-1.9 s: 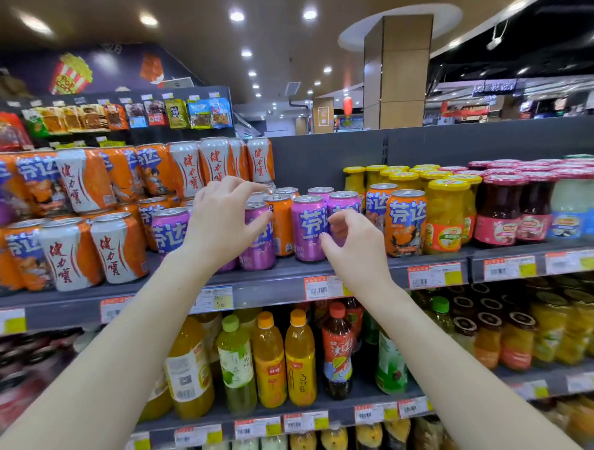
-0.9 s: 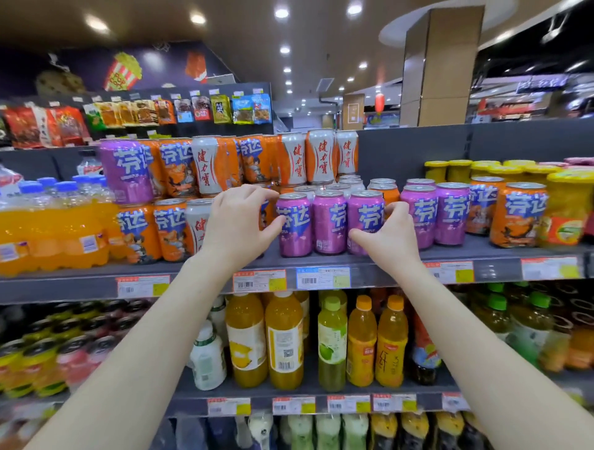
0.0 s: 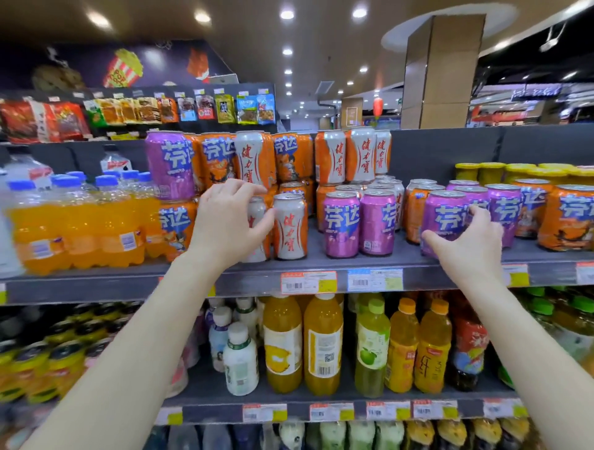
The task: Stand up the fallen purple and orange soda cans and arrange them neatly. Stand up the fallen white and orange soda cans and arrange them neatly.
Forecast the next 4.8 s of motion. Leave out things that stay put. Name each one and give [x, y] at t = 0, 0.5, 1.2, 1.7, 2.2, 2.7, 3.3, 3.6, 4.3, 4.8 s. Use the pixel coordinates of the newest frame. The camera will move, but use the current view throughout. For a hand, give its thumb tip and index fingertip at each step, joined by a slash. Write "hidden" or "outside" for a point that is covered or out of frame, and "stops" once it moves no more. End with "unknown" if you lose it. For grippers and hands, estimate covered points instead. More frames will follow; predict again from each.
purple Fanta can: [444, 224] [439, 226] [439, 226] [439, 226] [439, 226] [439, 226] [444, 224] [444, 224] [476, 221] [475, 217]
purple Fanta can: [171, 165] [171, 165] [169, 161] [208, 141] [294, 157] [437, 167] [537, 212] [533, 214] [526, 216] [528, 213]
left hand: [272, 209]/[262, 194] [230, 225]/[218, 201] [194, 178]/[152, 159] [230, 167]/[199, 132] [314, 188]/[283, 146] [405, 211]/[397, 161] [458, 230]/[427, 205] [464, 234]/[430, 202] [497, 230]/[463, 197] [492, 224]/[456, 191]
right hand: [424, 231]/[471, 209] [288, 226]/[310, 202] [278, 233]/[305, 197] [274, 194]/[289, 164] [283, 166]/[304, 143] [425, 167]/[448, 145] [517, 212]/[542, 195] [513, 213]/[532, 194] [505, 222]/[526, 200] [509, 221]/[533, 200]

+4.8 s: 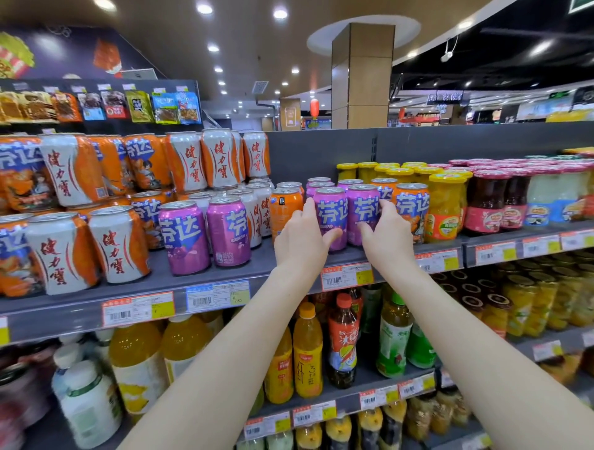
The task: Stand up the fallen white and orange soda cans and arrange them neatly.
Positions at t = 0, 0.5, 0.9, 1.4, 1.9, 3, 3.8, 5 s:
orange Fanta can: [285, 212] [285, 212] [296, 224] [281, 231] [280, 231] [126, 249] [65, 248] [58, 248]
white and orange Jianlibao can: [62, 252] [62, 252] [62, 252] [62, 252] [62, 252] [56, 251] outside outside
left hand: [340, 225]/[310, 194] [307, 212]/[268, 175] [313, 222]/[287, 189] [295, 230]/[283, 192] [212, 210]/[199, 189] [76, 252]/[38, 218] outside outside
right hand: [359, 221]/[379, 199] [328, 217]/[340, 199] [328, 223]/[345, 203] [282, 249]/[288, 213] [266, 247]/[288, 220] [85, 274]/[137, 241] [22, 267]/[89, 238] [23, 170]/[86, 152]

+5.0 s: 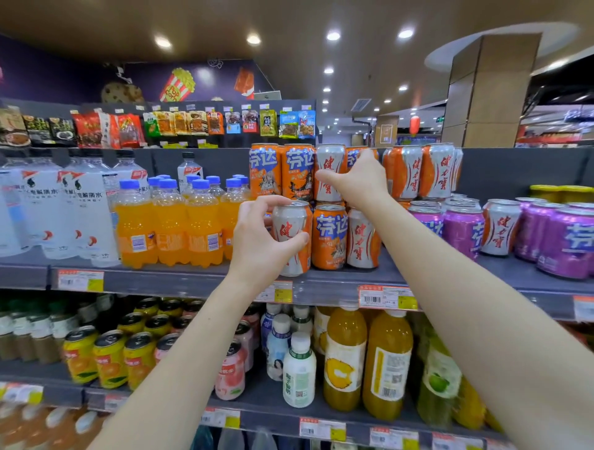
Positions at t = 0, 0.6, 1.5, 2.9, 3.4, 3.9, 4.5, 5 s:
white and orange Jianlibao can: [291, 238] [301, 235] [496, 244] [502, 241] [489, 241] [458, 239] stops
white and orange Jianlibao can: [329, 173] [332, 173] [546, 233] [579, 237] stops
purple Fanta can: [426, 224] [426, 224] hidden [433, 241] [440, 235] [401, 234] [401, 236] [456, 233]
purple Fanta can: [463, 232] [463, 232] [463, 232] [463, 232] [463, 232] [463, 232] [422, 232] [532, 205]
left hand: [307, 233]/[290, 200] [317, 230]/[298, 196] [514, 241]/[495, 202] [444, 235]/[428, 203] [453, 224]/[444, 192] [416, 227]/[400, 192] [417, 227]/[401, 192] [472, 223]/[455, 187]
right hand: [318, 172]/[351, 160] [318, 182]/[335, 179] [518, 248]/[531, 234] [491, 255]/[520, 224] [480, 253]/[513, 230] [457, 240]/[487, 215] [405, 237]/[427, 201] [515, 211]/[560, 169]

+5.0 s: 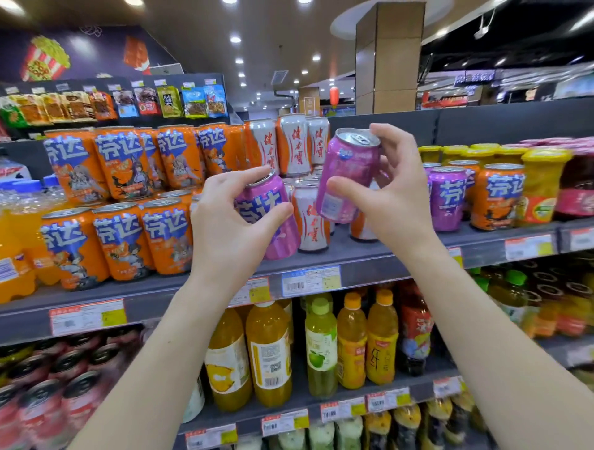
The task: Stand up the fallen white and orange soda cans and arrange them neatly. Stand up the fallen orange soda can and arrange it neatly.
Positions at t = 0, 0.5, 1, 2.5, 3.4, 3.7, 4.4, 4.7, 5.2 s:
white and orange Jianlibao can: [311, 215] [311, 215] [311, 215] [311, 215] [311, 215] [311, 215] [303, 217] [302, 217] [335, 213]
purple Fanta can: [269, 217] [402, 213] [419, 205] [417, 202] [409, 209] stops
purple Fanta can: [348, 175] [456, 199] [442, 205] [446, 204] stops
white and orange Jianlibao can: [211, 225] [211, 225] [211, 225] [211, 225] [211, 225] [211, 225] [217, 222] [236, 219] [291, 217]
left hand: [289, 203]/[268, 165] [429, 204]/[412, 167] [446, 193]/[429, 165] [441, 194]/[428, 168] [413, 201]/[394, 173] [298, 203]/[289, 186] [239, 222]/[179, 197] [250, 227]/[212, 198] [313, 214]/[269, 185]
right hand: [332, 184]/[369, 134] [440, 197]/[480, 156] [435, 202]/[464, 170] [445, 208]/[473, 171] [423, 213]/[430, 195] [344, 227]/[351, 207] [284, 230]/[318, 211] [285, 235]/[314, 209] [319, 234]/[354, 211]

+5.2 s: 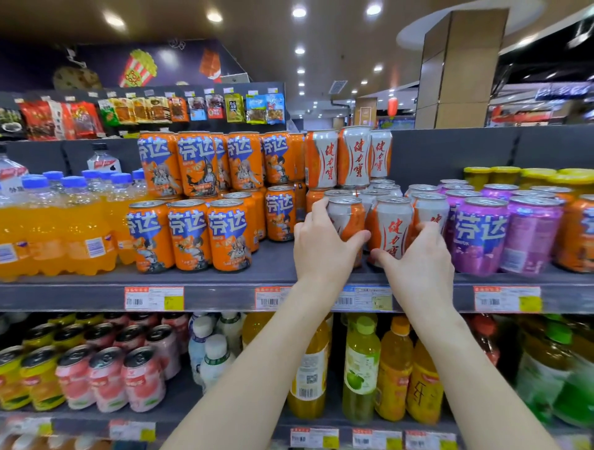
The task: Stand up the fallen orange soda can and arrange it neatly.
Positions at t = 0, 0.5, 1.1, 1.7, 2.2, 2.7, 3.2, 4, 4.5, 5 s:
white and orange Jianlibao can: [345, 229] [349, 232] [342, 231] [327, 231] [335, 230] stops
orange Fanta can: [580, 234] [580, 234] [580, 234] [580, 234] [580, 234] [580, 234] [580, 234] [593, 227] outside [412, 225]
left hand: [369, 229]/[326, 196] [315, 238]/[304, 216] [252, 247]/[255, 236] [257, 254]/[260, 240] [238, 244]/[233, 230] [209, 237]/[203, 218] [279, 229]/[262, 204] [419, 245]/[419, 225] [422, 247]/[421, 225] [432, 227]/[397, 201]
right hand: [373, 250]/[413, 231] [375, 248]/[419, 221] [324, 242]/[366, 221] [311, 244]/[351, 218] [273, 229]/[280, 211] [218, 245]/[240, 220] [298, 235]/[303, 226] [552, 240]/outside [574, 219]/outside [394, 249]/[441, 230]

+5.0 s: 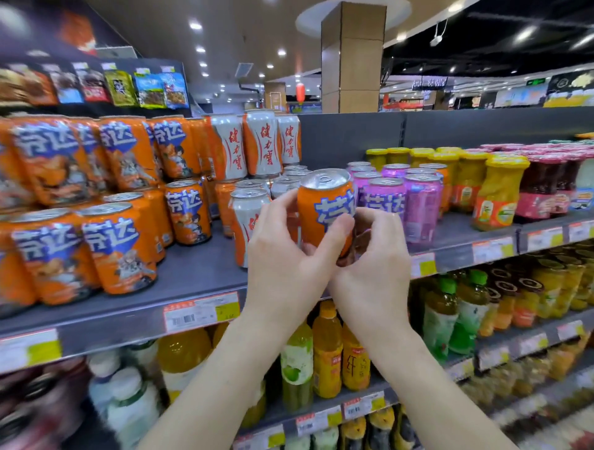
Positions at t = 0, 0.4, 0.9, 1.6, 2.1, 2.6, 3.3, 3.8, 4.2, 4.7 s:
orange Fanta can: [326, 212] [182, 234] [178, 234] [178, 225] stops
left hand: [344, 214]/[309, 189] [204, 233]/[169, 208] [119, 249]/[99, 231] [194, 256]/[186, 235] [375, 237]/[370, 215] [401, 215]/[399, 203] [404, 220]/[402, 209] [392, 222]/[391, 212] [385, 221]/[385, 213] [386, 228]/[389, 217]
right hand: [311, 239]/[352, 214] [182, 265]/[210, 229] [158, 250]/[194, 228] [242, 228]/[248, 219] [462, 202]/[460, 193] [433, 201]/[448, 182] [443, 169]/[459, 164] [425, 160]/[438, 172] [430, 159]/[447, 162] [432, 168]/[450, 164]

